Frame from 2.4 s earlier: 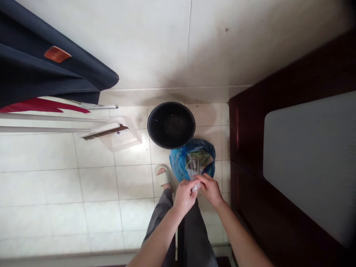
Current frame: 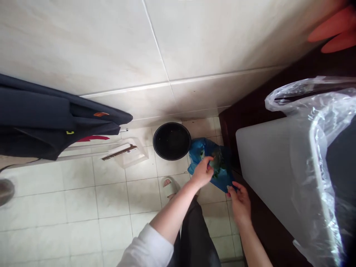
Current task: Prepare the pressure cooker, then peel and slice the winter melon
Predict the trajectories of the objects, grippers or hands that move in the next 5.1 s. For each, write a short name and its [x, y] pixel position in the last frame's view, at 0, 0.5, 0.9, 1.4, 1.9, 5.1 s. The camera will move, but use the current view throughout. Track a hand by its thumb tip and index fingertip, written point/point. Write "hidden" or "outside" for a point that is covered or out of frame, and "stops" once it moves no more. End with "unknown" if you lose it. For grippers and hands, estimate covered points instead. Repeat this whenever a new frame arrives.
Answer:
blue plastic bag of vegetable scraps: [211, 163] [179, 191] [152, 175] [158, 147] [159, 141] [167, 157]
left hand: [210, 168]/[213, 159] [157, 199]/[160, 193] [144, 162]/[147, 159] [144, 130]/[146, 125] [148, 131]/[151, 128] unknown
right hand: [229, 186]/[232, 184] [190, 215]/[192, 212] [181, 188]/[184, 188] [166, 169]/[170, 166] [174, 149]/[177, 148] unknown

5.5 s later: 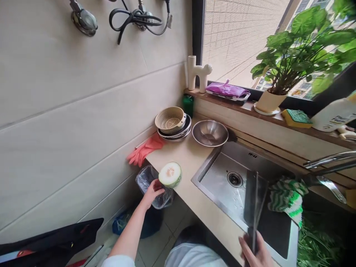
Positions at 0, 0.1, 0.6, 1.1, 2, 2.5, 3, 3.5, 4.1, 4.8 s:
winter melon piece: [170, 175] [170, 175] [176, 175] [182, 179] outside hidden hidden hidden hidden hidden
cleaver with black handle: [255, 206] [228, 186] [185, 160] [198, 165] hidden hidden hidden hidden hidden hidden
left hand: [164, 190]/[160, 181] [163, 188]/[161, 180] [165, 177]/[166, 178] [172, 181]/[174, 184] outside unknown
right hand: [234, 225]/[237, 225] [220, 207]/[223, 207] [192, 182]/[190, 176] [198, 186]/[197, 180] unknown

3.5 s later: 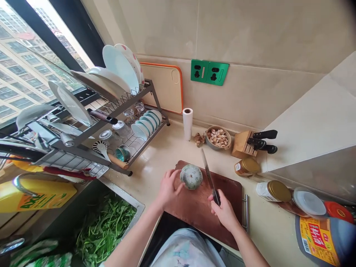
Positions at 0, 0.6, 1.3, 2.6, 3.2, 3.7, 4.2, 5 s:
winter melon piece: [191, 177] [186, 189] [181, 195] stops
cleaver with black handle: [209, 174] [198, 164] [184, 197] [176, 198] [174, 196] [173, 194] [173, 194] [176, 187]
left hand: [184, 182]/[184, 171] [174, 178]/[179, 185] [175, 204]/[177, 202] [174, 205]/[175, 206] [175, 207]/[175, 209] [174, 206]/[174, 208] [176, 206]/[174, 206] [179, 204]/[176, 197]
right hand: [212, 201]/[212, 198] [201, 189]/[199, 183] [205, 219]/[200, 202] [195, 234]/[193, 208] [193, 230]/[191, 205] [192, 227]/[191, 205] [194, 225]/[191, 205] [192, 213]/[191, 199]

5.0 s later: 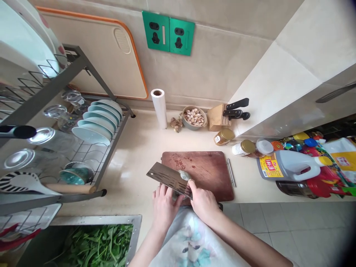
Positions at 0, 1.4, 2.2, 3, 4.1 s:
cleaver with black handle: [171, 180] [180, 177] [178, 173] [182, 169] [182, 169]
left hand: [180, 194]/[174, 189] [181, 193]/[175, 184] [181, 188]/[173, 178] [166, 151]/[168, 147] [178, 153]/[177, 149]
right hand: [195, 195]/[189, 184] [203, 191]/[196, 184] [202, 187]/[198, 183] [199, 183]/[196, 180] [198, 181]/[195, 179]

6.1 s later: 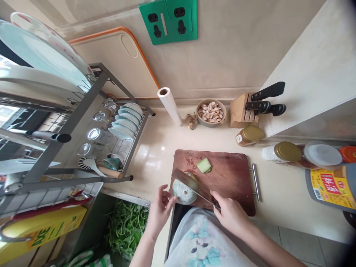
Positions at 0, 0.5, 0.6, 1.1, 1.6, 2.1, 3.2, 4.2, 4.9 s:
winter melon piece: [185, 189] [185, 182] [185, 182] [185, 182] [184, 183] [184, 182] [185, 188] stops
cleaver with black handle: [193, 187] [181, 193] [181, 193] [181, 195] [180, 194] [177, 194] [170, 184] [176, 173] [182, 166]
left hand: [174, 196]/[169, 186] [151, 199]/[153, 180] [151, 196]/[160, 181] [150, 199]/[163, 188] [182, 199]/[181, 199] [182, 196]/[183, 195] [185, 193]/[176, 185] [187, 194]/[178, 187] [187, 194]/[178, 186]
right hand: [217, 207]/[210, 196] [211, 198]/[201, 190] [209, 198]/[199, 189] [210, 201]/[199, 186] [212, 202]/[201, 188] [209, 197]/[199, 186] [198, 189]/[194, 185] [198, 184]/[196, 180] [199, 178]/[198, 178]

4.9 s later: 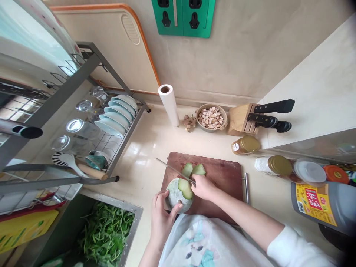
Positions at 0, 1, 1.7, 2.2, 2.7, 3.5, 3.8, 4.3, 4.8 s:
cleaver with black handle: [176, 171] [219, 187] hidden hidden outside outside outside outside [242, 226]
green winter melon peel slices: [197, 170] [199, 170] [153, 199] outside outside hidden hidden hidden hidden
left hand: [180, 203]/[170, 193] [197, 181]/[195, 163] [158, 208]/[144, 195] outside outside outside unknown
right hand: [193, 185]/[192, 184] [224, 208]/[228, 213] unknown

